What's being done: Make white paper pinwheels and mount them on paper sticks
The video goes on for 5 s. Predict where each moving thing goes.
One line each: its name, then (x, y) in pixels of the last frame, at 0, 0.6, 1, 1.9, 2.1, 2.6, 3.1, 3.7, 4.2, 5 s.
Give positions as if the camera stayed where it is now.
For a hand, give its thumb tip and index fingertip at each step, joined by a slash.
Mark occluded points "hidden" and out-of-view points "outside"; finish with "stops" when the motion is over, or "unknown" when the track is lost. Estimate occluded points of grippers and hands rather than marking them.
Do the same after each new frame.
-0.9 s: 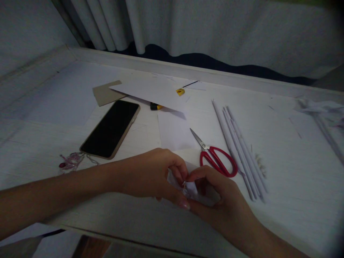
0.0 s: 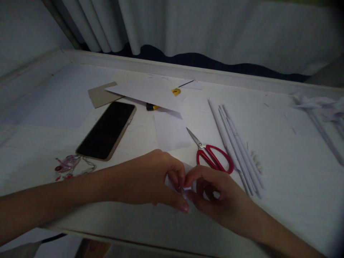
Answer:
white paper pinwheel: (186, 189) (186, 192) (186, 184) (187, 184) (188, 184) (187, 182) (188, 183) (188, 167) (185, 172) (180, 184)
left hand: (193, 213)/(187, 195) (192, 209)/(186, 200) (193, 202)/(189, 181) (200, 208)/(191, 186) (200, 206)/(191, 186) (194, 206)/(188, 183) (193, 199)/(185, 187) (194, 190)/(190, 150) (186, 154)/(187, 149) (179, 161)/(190, 162)
right hand: (192, 196)/(186, 190) (193, 197)/(187, 190) (196, 186)/(194, 178) (195, 188)/(193, 185) (195, 187)/(193, 186) (195, 190)/(193, 181) (195, 192)/(192, 183) (194, 191)/(195, 168) (188, 187)/(187, 173) (184, 198)/(181, 180)

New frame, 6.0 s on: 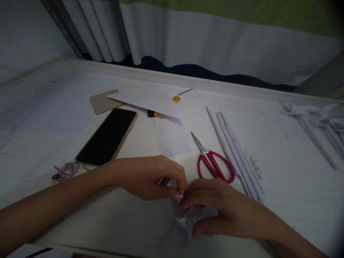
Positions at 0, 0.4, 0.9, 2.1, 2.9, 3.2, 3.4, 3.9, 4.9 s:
white paper pinwheel: (186, 216) (183, 224) (185, 242) (179, 239) (175, 241) (173, 241) (173, 241) (173, 241) (172, 239)
left hand: (177, 199)/(182, 201) (178, 208)/(181, 211) (173, 214)/(177, 226) (167, 216)/(175, 234) (166, 219)/(170, 234) (166, 218)/(167, 233) (166, 220)/(171, 233) (166, 220)/(176, 231) (168, 217)/(170, 231)
right hand: (195, 243)/(179, 215) (195, 252)/(183, 227) outside/(177, 243) outside/(176, 242) outside/(171, 249) outside/(169, 245) outside/(170, 246) outside/(170, 248) (178, 257)/(167, 246)

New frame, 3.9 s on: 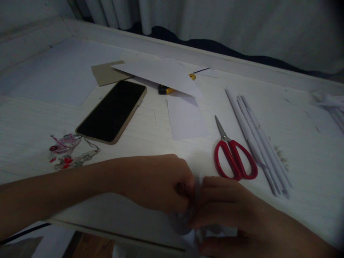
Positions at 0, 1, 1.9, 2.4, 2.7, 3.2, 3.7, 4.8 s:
white paper pinwheel: (191, 229) (189, 226) (190, 221) (197, 196) (205, 178) (215, 175) (214, 171) (219, 189)
left hand: (181, 204)/(193, 218) (183, 202)/(186, 217) (185, 201)/(185, 215) (202, 173)/(211, 180) (213, 146)/(214, 137) (225, 161)/(219, 168) (218, 159)/(220, 157) (229, 161)/(222, 161)
right hand: (203, 256)/(188, 236) (197, 248)/(184, 234) (196, 239)/(185, 225) (207, 217)/(202, 204) (215, 202)/(216, 194) (222, 191)/(234, 179) (217, 191)/(226, 160) (232, 176)/(226, 167)

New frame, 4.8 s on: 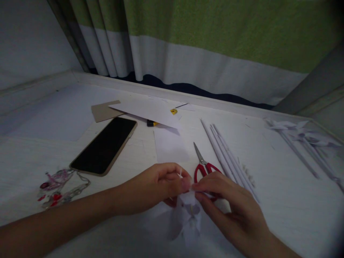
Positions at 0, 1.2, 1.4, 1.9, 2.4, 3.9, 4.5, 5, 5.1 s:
white paper pinwheel: (188, 210) (188, 192) (188, 192) (188, 193) (187, 196) (187, 190) (194, 187) stops
left hand: (192, 186)/(192, 185) (202, 213)/(199, 197) (202, 213)/(197, 195) (202, 216)/(198, 192) (205, 232)/(197, 187) (197, 215)/(205, 191) (197, 210)/(206, 181) (198, 204)/(205, 174) (198, 208)/(201, 175)
right hand: (200, 197)/(191, 190) (204, 195)/(201, 194) (204, 193)/(199, 190) (202, 194)/(202, 203) (201, 195)/(203, 205) (202, 213)/(201, 189) (204, 201)/(209, 187) (208, 198)/(201, 199) (209, 198)/(201, 199)

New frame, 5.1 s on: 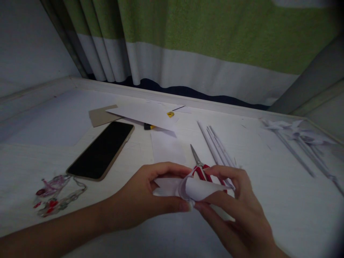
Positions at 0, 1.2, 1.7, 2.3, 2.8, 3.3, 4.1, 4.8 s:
white paper pinwheel: (189, 188) hidden hidden (191, 183) (189, 187) (188, 189) (185, 159) (173, 87)

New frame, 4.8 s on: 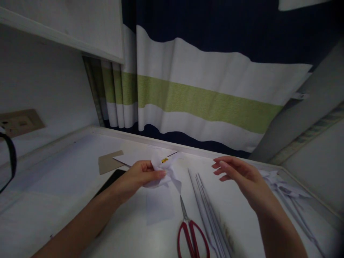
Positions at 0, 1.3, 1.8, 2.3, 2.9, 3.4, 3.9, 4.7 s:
white paper pinwheel: (166, 172) (162, 173) (188, 226) (187, 225) (188, 227) (187, 228) (191, 229) (185, 210)
rolled white paper stick: hidden (212, 215) (212, 209) (207, 210) (207, 211) (209, 213) (213, 214) (217, 215)
left hand: (166, 175)/(167, 176) (165, 179)/(165, 176) (180, 236)/(197, 224) (182, 236)/(195, 220) (182, 235)/(195, 218) (181, 240)/(195, 223) (178, 235)/(203, 229) (180, 229)/(183, 202)
right hand: (220, 162)/(215, 162) (199, 180)/(199, 180) (200, 188)/(196, 186) (195, 202)/(187, 194) (197, 205)/(188, 198) (196, 207)/(189, 203) (197, 214)/(191, 219) (200, 211)/(190, 208)

